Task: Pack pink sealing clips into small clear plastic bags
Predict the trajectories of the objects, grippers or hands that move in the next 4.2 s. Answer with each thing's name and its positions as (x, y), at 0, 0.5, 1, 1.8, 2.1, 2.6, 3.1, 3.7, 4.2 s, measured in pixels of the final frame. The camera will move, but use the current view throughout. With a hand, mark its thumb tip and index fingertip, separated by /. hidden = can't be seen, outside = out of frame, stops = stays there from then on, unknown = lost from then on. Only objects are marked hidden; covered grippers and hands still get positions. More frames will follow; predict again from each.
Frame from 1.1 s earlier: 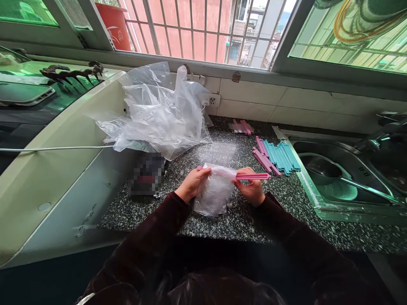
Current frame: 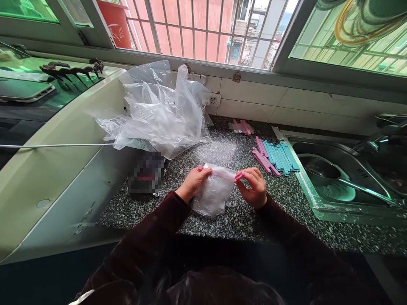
pink sealing clip: (234, 176) (221, 173) (219, 173) (221, 173) (221, 175) stops
right hand: (237, 178)/(235, 177) (233, 180)/(231, 175) (228, 181)/(225, 177) (228, 182)/(223, 176) (228, 182)/(222, 175) (227, 181)/(226, 170) (227, 180)/(229, 183) stops

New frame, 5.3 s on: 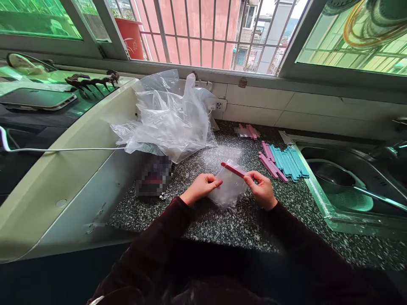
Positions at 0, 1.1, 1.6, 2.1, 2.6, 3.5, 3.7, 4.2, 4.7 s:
folded clear plastic bag: (228, 186) (221, 191) (221, 189) (222, 193) (231, 181) (246, 130) stops
pink sealing clip: (235, 171) (227, 173) (226, 171) (229, 178) (240, 167) (259, 130) stops
left hand: (225, 182)/(219, 190) (219, 172)/(214, 177) (217, 171)/(211, 177) (220, 174)/(211, 181) (234, 161)/(226, 168) (243, 142)/(239, 130) (245, 147)/(244, 138) (239, 152)/(239, 148) (207, 175)/(207, 177)
right hand: (245, 176)/(244, 180) (230, 190)/(232, 189) (231, 188)/(233, 191) (241, 181)/(240, 177) (248, 171)/(250, 171) (257, 132)/(261, 134) (257, 135)/(260, 135) (241, 127)/(241, 130) (183, 137)/(186, 141)

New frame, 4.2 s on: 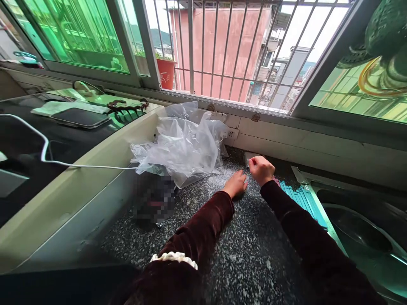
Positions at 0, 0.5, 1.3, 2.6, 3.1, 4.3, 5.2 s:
clear plastic bag: hidden (184, 165) (212, 182) (235, 248) (232, 244) (220, 252) (224, 252)
left hand: (246, 184)/(246, 179) (209, 206)/(209, 208) (189, 174)/(190, 174) (204, 232)/(208, 225) (196, 232)/(201, 220) outside/(194, 302) (209, 226)/(212, 220)
right hand: (250, 159)/(250, 162) (192, 162)/(194, 167) (252, 193)/(252, 195) (275, 227)/(273, 226) (256, 208)/(255, 208) (274, 244)/(266, 235) (256, 264)/(256, 254)

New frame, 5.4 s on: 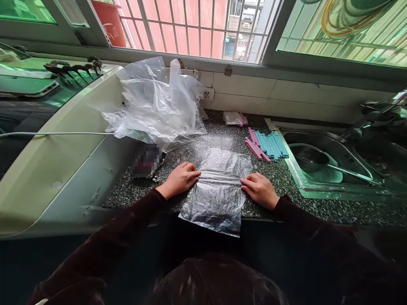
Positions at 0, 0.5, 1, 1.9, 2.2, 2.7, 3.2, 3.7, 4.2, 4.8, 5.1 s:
left hand: (198, 177)/(200, 174) (186, 213)/(193, 211) (194, 196)/(194, 200) (189, 163)/(186, 159) (198, 195)/(200, 191) (195, 199)/(194, 195) (194, 212)/(195, 215) (195, 213)/(194, 214) (196, 217)/(197, 218) (193, 215)/(198, 210) (187, 213)/(195, 211)
right hand: (243, 185)/(241, 181) (245, 219)/(238, 220) (249, 205)/(246, 207) (236, 170)/(238, 175) (237, 169)/(239, 172) (232, 199)/(235, 193) (236, 201)/(241, 204) (229, 207)/(231, 205) (218, 213)/(219, 213) (228, 208)/(228, 209) (239, 195)/(233, 195)

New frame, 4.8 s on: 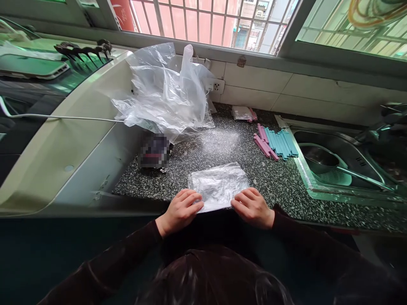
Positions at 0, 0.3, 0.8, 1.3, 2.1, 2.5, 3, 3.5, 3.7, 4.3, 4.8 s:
clear plastic bag: (218, 186) (217, 187) (218, 180) (214, 174) (209, 171) (208, 169) (208, 169) (209, 167) (206, 169) (212, 174) (225, 169)
left hand: (199, 207)/(204, 203) (194, 205)/(201, 204) (193, 191)/(195, 194) (192, 184)/(190, 191) (190, 180)/(188, 184) (202, 190)/(200, 176) (197, 185)/(197, 177) (196, 179)/(197, 181) (191, 173)/(193, 175) (209, 147)/(206, 152) (222, 132)/(219, 133)
right hand: (234, 204)/(233, 204) (245, 191)/(240, 191) (243, 184)/(241, 186) (233, 166)/(242, 174) (225, 172)/(225, 171) (225, 169)/(224, 165) (217, 174)/(220, 175) (212, 176)/(216, 174) (218, 172)/(221, 171) (229, 178)/(226, 175) (223, 162)/(225, 167)

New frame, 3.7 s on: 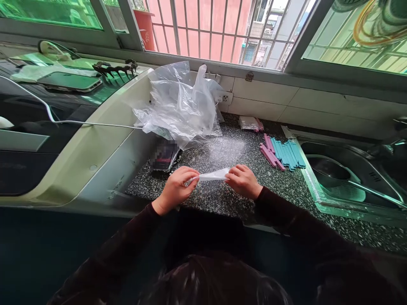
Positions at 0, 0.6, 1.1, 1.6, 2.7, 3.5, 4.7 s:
clear plastic bag: (213, 175) (219, 181) (231, 176) (228, 179) (227, 180) (223, 173) (216, 180)
pink sealing clip: hidden hidden hidden hidden hidden (274, 160) (242, 157)
left hand: (198, 178)/(200, 180) (217, 154)/(214, 159) (229, 141)/(227, 142) (230, 153)/(223, 159) (235, 168)/(232, 170) (229, 162)/(226, 166) (225, 163)/(228, 162)
right hand: (224, 179)/(227, 178) (235, 185)/(232, 182) (229, 170)/(231, 174) (227, 169)/(231, 175) (241, 157)/(242, 160) (278, 167)/(282, 169) (250, 162)/(251, 165)

